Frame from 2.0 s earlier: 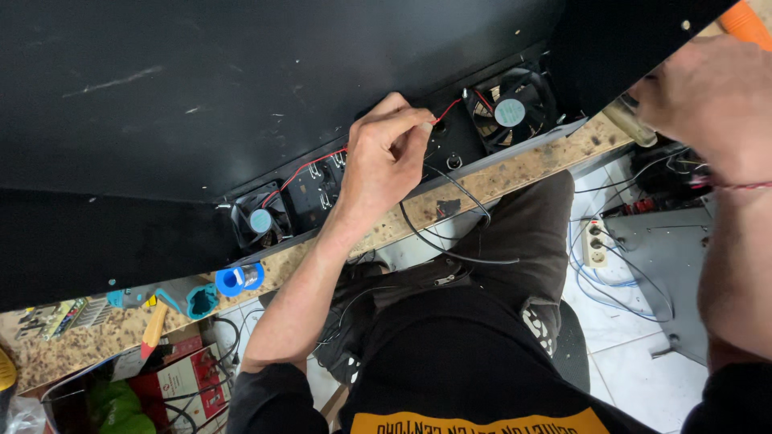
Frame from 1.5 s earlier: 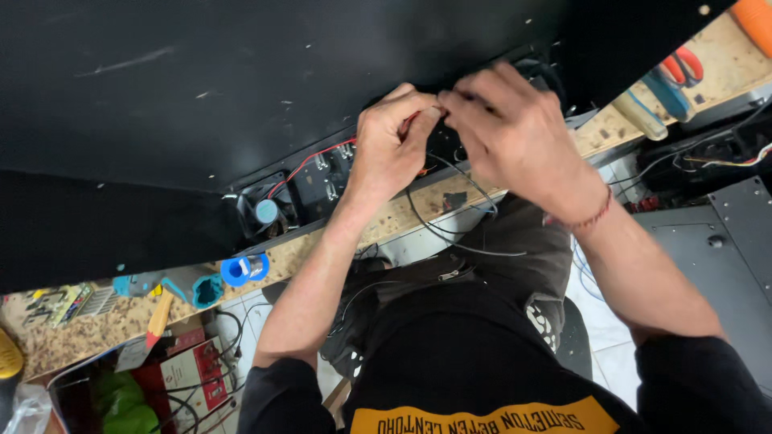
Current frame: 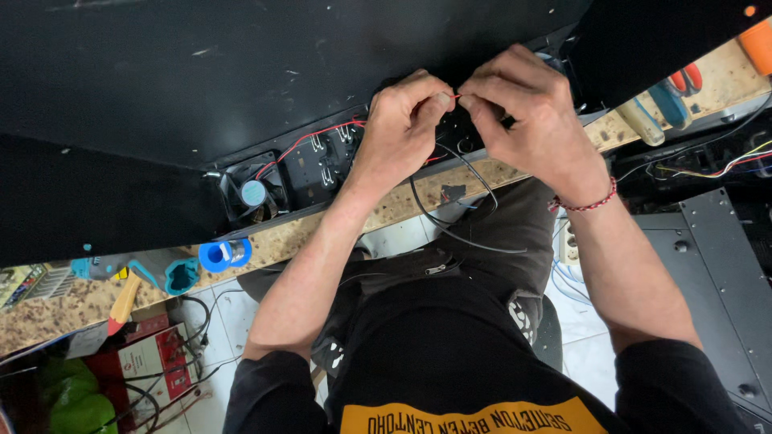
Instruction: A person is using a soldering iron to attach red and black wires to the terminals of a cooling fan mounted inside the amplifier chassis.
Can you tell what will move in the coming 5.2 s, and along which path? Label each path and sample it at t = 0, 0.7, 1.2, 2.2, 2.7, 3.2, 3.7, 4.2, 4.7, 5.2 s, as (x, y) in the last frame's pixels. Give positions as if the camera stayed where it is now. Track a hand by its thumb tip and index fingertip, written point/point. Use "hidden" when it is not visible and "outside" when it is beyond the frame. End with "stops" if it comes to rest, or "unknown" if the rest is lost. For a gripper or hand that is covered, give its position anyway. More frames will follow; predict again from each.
red fan wires: (451, 98) (446, 103) (433, 98) (418, 102) (415, 113) (418, 92) (428, 97) (452, 100) (459, 88) (460, 95)
left hand: (438, 97)/(453, 116) (441, 103)/(458, 112) (423, 96)/(438, 111) (402, 107)/(396, 135) (396, 121)/(412, 135) (400, 106)/(411, 109) (409, 108)/(427, 114) (430, 98)/(454, 104) (448, 88)/(445, 96) (449, 95)/(447, 101)
right hand: (463, 90)/(460, 93) (498, 73)/(481, 79) (447, 144)/(442, 156) (462, 108)/(458, 117) (456, 136)/(451, 146) (477, 120)/(471, 120) (467, 82)/(462, 87) (484, 82)/(470, 97) (472, 75)/(466, 89) (468, 82)/(469, 88)

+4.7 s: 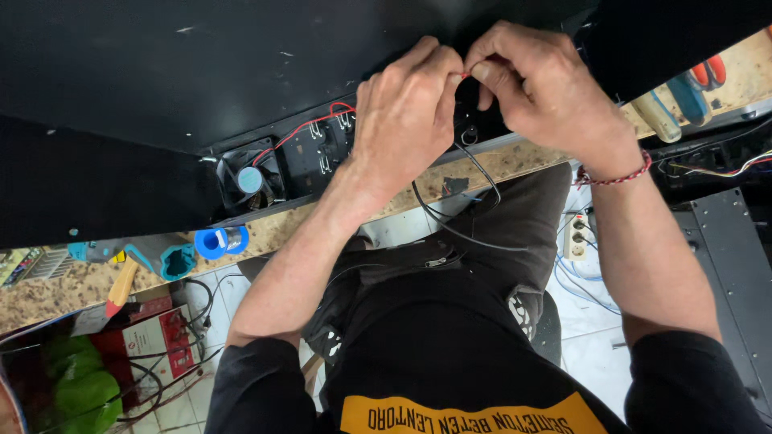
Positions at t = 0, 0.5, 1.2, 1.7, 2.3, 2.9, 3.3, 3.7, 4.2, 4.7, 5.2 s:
left hand: (453, 74)/(449, 83) (454, 82)/(451, 88) (450, 86)/(453, 95) (460, 75)/(457, 76) (449, 76)/(453, 81) (452, 76)/(470, 66) (450, 84)/(463, 101) (443, 85)/(461, 100) (450, 83)/(461, 96) (447, 87)/(459, 101) (447, 77)/(455, 81)
right hand: (479, 60)/(472, 76) (474, 68)/(475, 75) (475, 71)/(476, 87) (484, 81)/(487, 74) (481, 77)/(469, 78) (487, 70)/(496, 61) (493, 65)/(482, 81) (474, 79)/(472, 81) (475, 85)/(476, 82) (477, 78)/(476, 80) (484, 75)/(474, 78)

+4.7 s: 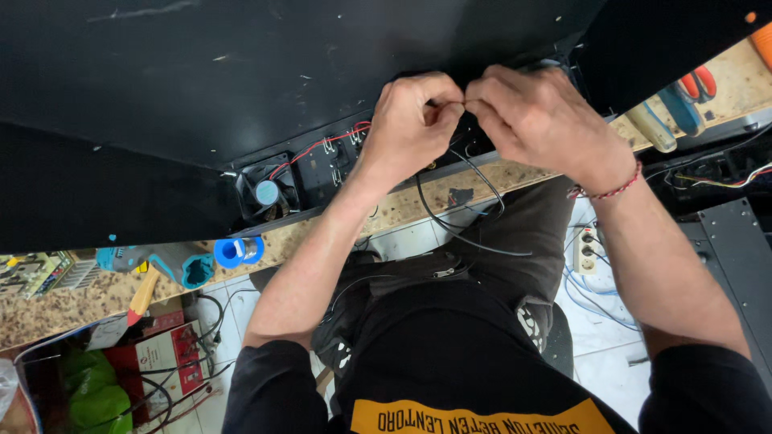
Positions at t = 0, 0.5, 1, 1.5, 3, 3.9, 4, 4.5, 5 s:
red fan wires: (463, 104) (465, 96) (473, 88) (472, 95) (472, 94) (464, 105) (464, 104) stops
left hand: (449, 106)/(461, 118) (449, 96)/(457, 99) (452, 102)/(456, 109) (452, 94)/(462, 92) (452, 96)/(472, 94) (451, 106)/(464, 118) (450, 109)/(465, 120) (450, 102)/(459, 109) (449, 102)/(458, 110)
right hand: (477, 97)/(476, 98) (483, 94)/(474, 97) (479, 94)/(484, 105) (490, 88)/(489, 85) (481, 91)/(480, 88) (469, 101)/(471, 105) (467, 103)/(473, 109) (478, 98)/(478, 97) (475, 91)/(472, 98)

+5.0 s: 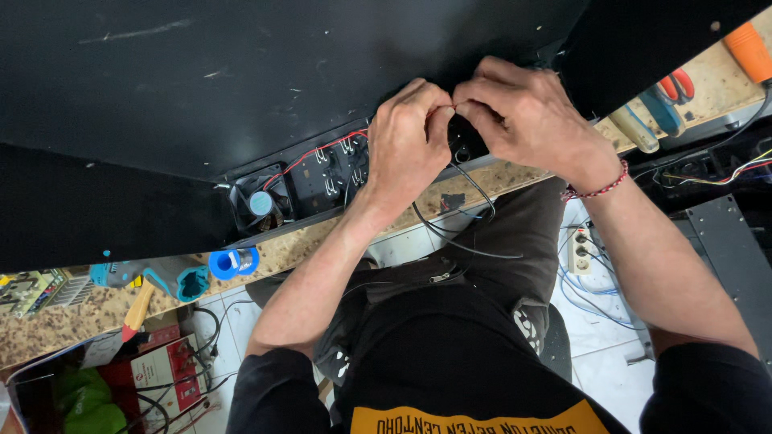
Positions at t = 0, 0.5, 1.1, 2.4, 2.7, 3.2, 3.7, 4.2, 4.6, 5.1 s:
left hand: (437, 110)/(445, 117) (429, 115)/(445, 118) (449, 112)/(454, 101) (447, 113)/(467, 122) (445, 113)/(462, 122) (451, 110)/(455, 104) (438, 107)/(448, 105) (444, 107)/(454, 108) (436, 106)/(450, 108) (439, 103)/(456, 104)
right hand: (461, 99)/(459, 106) (460, 102)/(457, 110) (464, 98)/(461, 106) (476, 106)/(470, 117) (479, 103)/(465, 107) (464, 99)/(462, 108) (458, 103)/(462, 99) (464, 96)/(466, 106) (461, 101)/(463, 105) (462, 104)/(460, 108)

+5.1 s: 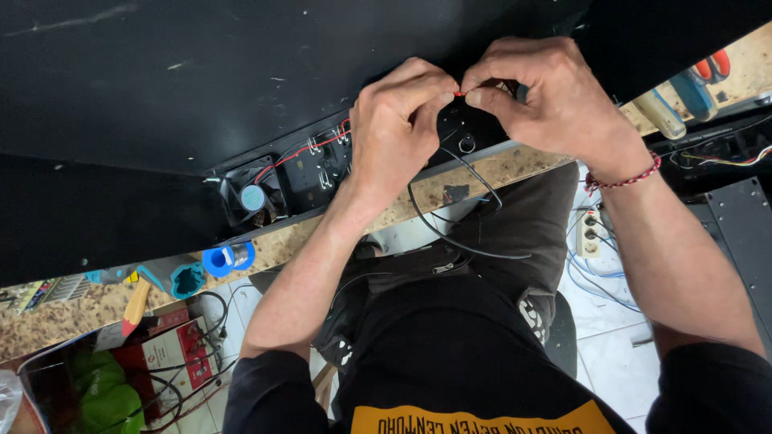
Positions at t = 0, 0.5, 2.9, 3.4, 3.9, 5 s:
red fan wires: (458, 94) (461, 92) (428, 116) stops
orange-handled soldering iron: hidden hidden hidden hidden (660, 318) (572, 244)
thin silver solder wire strand: hidden hidden hidden hidden (356, 310) (436, 277)
left hand: (440, 90)/(460, 91) (439, 92)/(452, 93) (165, 298)/(160, 291) (301, 276)/(269, 275) (296, 284)/(313, 303) (423, 285)/(426, 272)

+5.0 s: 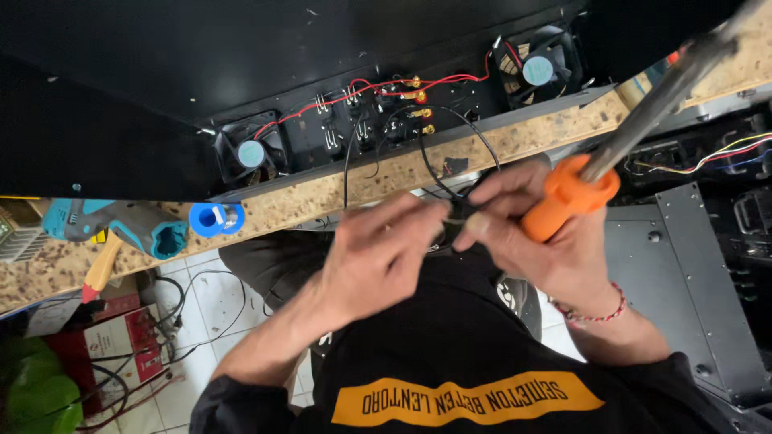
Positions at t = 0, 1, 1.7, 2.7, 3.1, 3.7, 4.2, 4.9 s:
orange-handled soldering iron: (579, 190) hidden (666, 122) (617, 107) (633, 156) (625, 152) (608, 147) (609, 144)
blue solder spool: (216, 217) (225, 220) (201, 211) (194, 209) stops
thin silver solder wire strand: (451, 221) (407, 179) (444, 165) (504, 150) (457, 83) (444, 83) stops
left hand: (440, 227)/(446, 212) (235, 233)/(219, 223) (221, 220)/(197, 224) (471, 124)/(489, 124) (431, 89)/(443, 94) (426, 93)/(435, 96) (417, 92)/(431, 95) (425, 88)/(434, 99)
right hand: (475, 223)/(476, 198) (553, 148)/(555, 129) (550, 132)/(561, 122) (544, 144)/(553, 121) (660, 184)/(660, 152) (639, 173)/(647, 150) (627, 155)/(622, 167) (626, 166)/(635, 127)

